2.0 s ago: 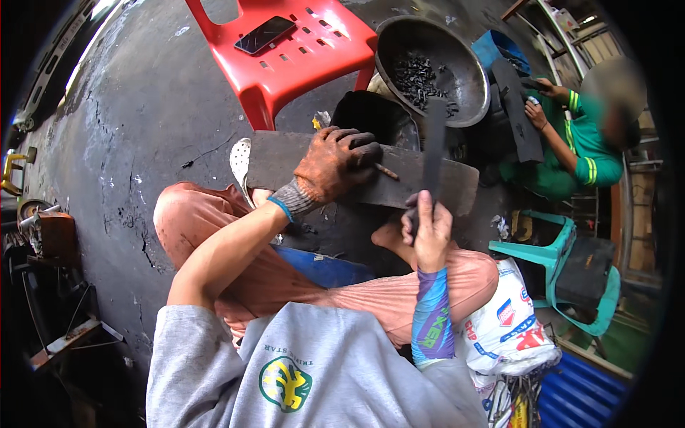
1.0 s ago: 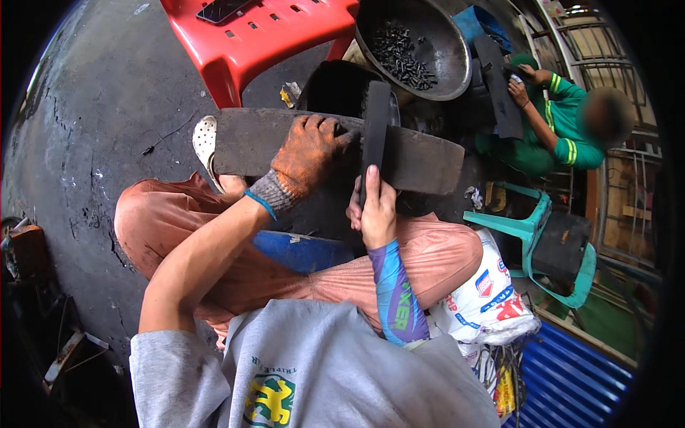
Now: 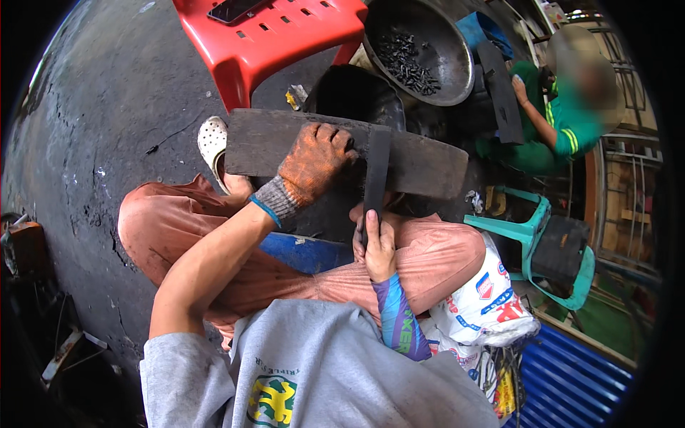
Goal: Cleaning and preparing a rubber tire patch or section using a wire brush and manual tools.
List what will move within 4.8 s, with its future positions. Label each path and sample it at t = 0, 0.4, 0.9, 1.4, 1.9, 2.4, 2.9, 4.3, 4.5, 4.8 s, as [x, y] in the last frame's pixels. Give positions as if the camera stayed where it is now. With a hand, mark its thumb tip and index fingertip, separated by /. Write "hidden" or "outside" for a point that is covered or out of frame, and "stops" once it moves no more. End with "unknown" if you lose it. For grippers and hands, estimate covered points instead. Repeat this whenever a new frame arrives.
black wire brush: [376, 184] [434, 183] [391, 157] [391, 196] [401, 211] [406, 202] [390, 203] [405, 210] [390, 190] [403, 165]
left hand: [342, 160]/[347, 150] [356, 169]/[365, 142] [358, 167]/[362, 153] [359, 169]/[367, 155] [358, 164]/[364, 153] [360, 170]/[363, 150] [354, 166]/[360, 153] stops
right hand: [372, 209]/[359, 229] [430, 207]/[409, 207] [387, 186]/[376, 206] [385, 223]/[381, 232] [403, 223]/[388, 243] [400, 217]/[385, 234] [390, 219]/[377, 238] [403, 225]/[390, 244] [378, 219]/[383, 227] [399, 191]/[387, 219]

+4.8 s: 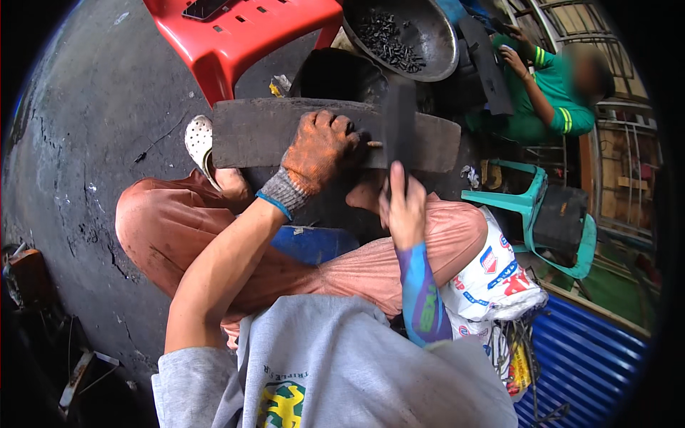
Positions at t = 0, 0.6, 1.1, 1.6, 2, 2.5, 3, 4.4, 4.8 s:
black wire brush: [398, 141] [383, 178] [384, 133] [373, 169] [372, 163] [389, 198] [368, 197] [349, 164] [398, 142]
small rusty metal pin: [374, 143] [371, 143] [368, 143] hidden hidden hidden hidden hidden [318, 136]
left hand: [347, 149]/[353, 138] [353, 149]/[358, 138] [348, 155]/[354, 136] [349, 152]/[355, 138] [344, 151]/[349, 139] [349, 153]/[354, 138] [279, 112]/[288, 97] [287, 132]/[300, 120] [293, 132]/[299, 120]
right hand: [396, 168]/[386, 197] [370, 204]/[374, 208] [380, 166]/[370, 178] [367, 199]/[368, 204] [370, 184]/[364, 203] [387, 209]/[374, 231] [363, 219]/[357, 238] [367, 183]/[360, 205] [385, 166]/[384, 174]

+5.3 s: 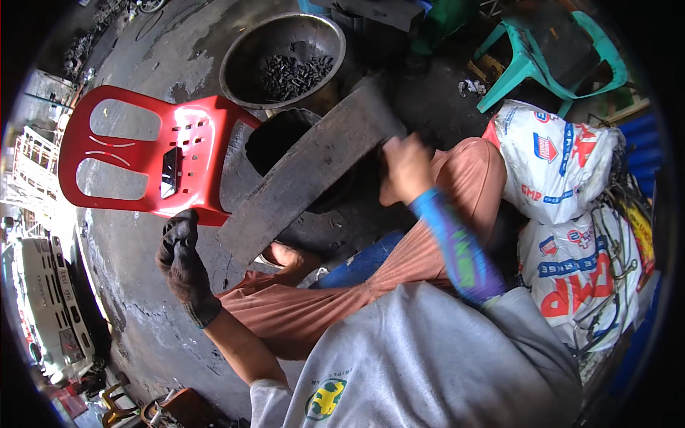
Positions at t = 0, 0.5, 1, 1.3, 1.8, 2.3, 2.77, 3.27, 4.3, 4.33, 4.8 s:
black wire brush: [387, 123] [428, 107] [644, 168] [460, 77] [399, 127] [351, 155] [362, 158] [331, 170] [338, 165] [359, 178] [353, 197]
small rusty metal pin: [271, 207] [271, 203] hidden hidden hidden hidden [304, 169] hidden [319, 166] [319, 166] hidden
left hand: [181, 238]/[189, 221] [257, 211]/[255, 200] [325, 170]/[318, 149] [324, 166]/[296, 140] [306, 184]/[287, 154] [291, 200]/[272, 184] [301, 184]/[287, 166] [304, 182]/[299, 162] [309, 184]/[303, 170] stops
right hand: [386, 144]/[397, 152] [424, 116]/[423, 136] [616, 121]/[581, 131] [433, 109]/[438, 109] [379, 167]/[395, 167] [353, 177]/[367, 178] [363, 163]/[373, 182] [338, 187]/[353, 203] [344, 182]/[356, 190] [359, 192]/[366, 195] [356, 205]/[369, 212]

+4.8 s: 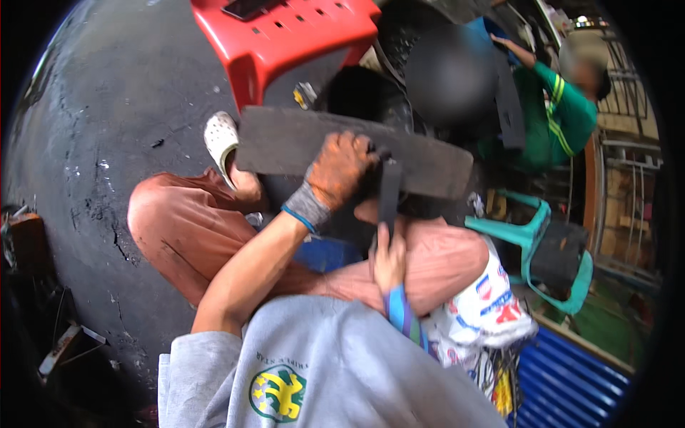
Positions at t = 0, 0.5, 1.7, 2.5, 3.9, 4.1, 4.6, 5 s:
black wire brush: [387, 209] [403, 223] [498, 188] [491, 191] [394, 137] [395, 151] [396, 191] [410, 156]
left hand: [371, 166]/[382, 149] [364, 165]/[381, 149] [408, 60]/[396, 56] [377, 59]/[375, 58] [375, 164]/[379, 144] [373, 170]/[377, 150] [376, 169]/[383, 150] [385, 171]/[392, 148]
right hand: [390, 220]/[381, 228] [397, 231]/[379, 241] [492, 198]/[476, 204] [479, 205]/[474, 208] [397, 160]/[391, 176] [392, 167]/[381, 186] [397, 206]/[384, 221] [411, 174]/[394, 187]

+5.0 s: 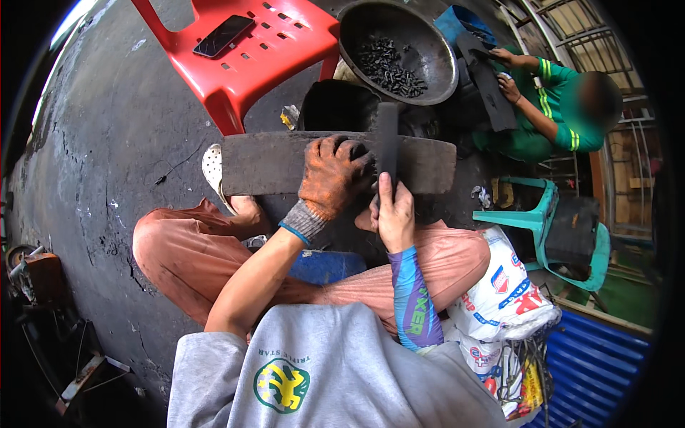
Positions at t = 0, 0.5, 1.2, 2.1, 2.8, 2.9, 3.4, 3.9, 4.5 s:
black wire brush: [386, 157] [436, 176] [445, 185] [388, 176] [387, 173] [389, 175] [421, 208] [407, 206] [418, 198]
small dark metal pin: hidden [390, 173] [410, 179] hidden hidden hidden [394, 169] [393, 168] [390, 177]
left hand: [365, 177]/[369, 153] [368, 177]/[372, 159] [381, 185]/[386, 161] [359, 179]/[366, 165] [366, 182]/[369, 167] [364, 182]/[368, 167] [374, 180]/[380, 161] [378, 175]/[383, 163] [377, 183]/[380, 166]
right hand: [388, 175]/[376, 191] [424, 185]/[419, 202] [441, 189]/[421, 199] [384, 197]/[375, 208] [384, 190]/[376, 203] [383, 193]/[374, 202] [423, 218]/[402, 225] [408, 216]/[395, 228] [418, 213]/[403, 225]

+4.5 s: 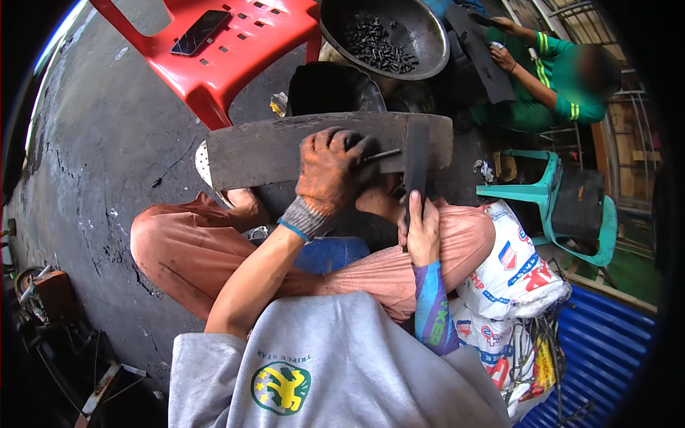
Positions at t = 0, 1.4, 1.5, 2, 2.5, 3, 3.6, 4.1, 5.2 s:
black wire brush: [414, 175] [396, 129] [386, 184] [391, 196] [397, 150] [392, 182] [385, 157] [382, 195] [375, 156]
left hand: [370, 162]/[372, 144] [350, 163]/[362, 142] [350, 159]/[363, 144] [352, 156]/[361, 144] [354, 155]/[364, 144] [354, 156]/[363, 148] [358, 163]/[366, 147] [351, 159]/[358, 149] [349, 163]/[364, 140]
right hand: [416, 190]/[402, 204] [398, 150]/[390, 173] [390, 200]/[388, 204] [393, 211]/[384, 229] [392, 172]/[380, 190] [377, 216]/[391, 216] [370, 190]/[383, 182] [380, 210]/[375, 221] [380, 186]/[383, 186]

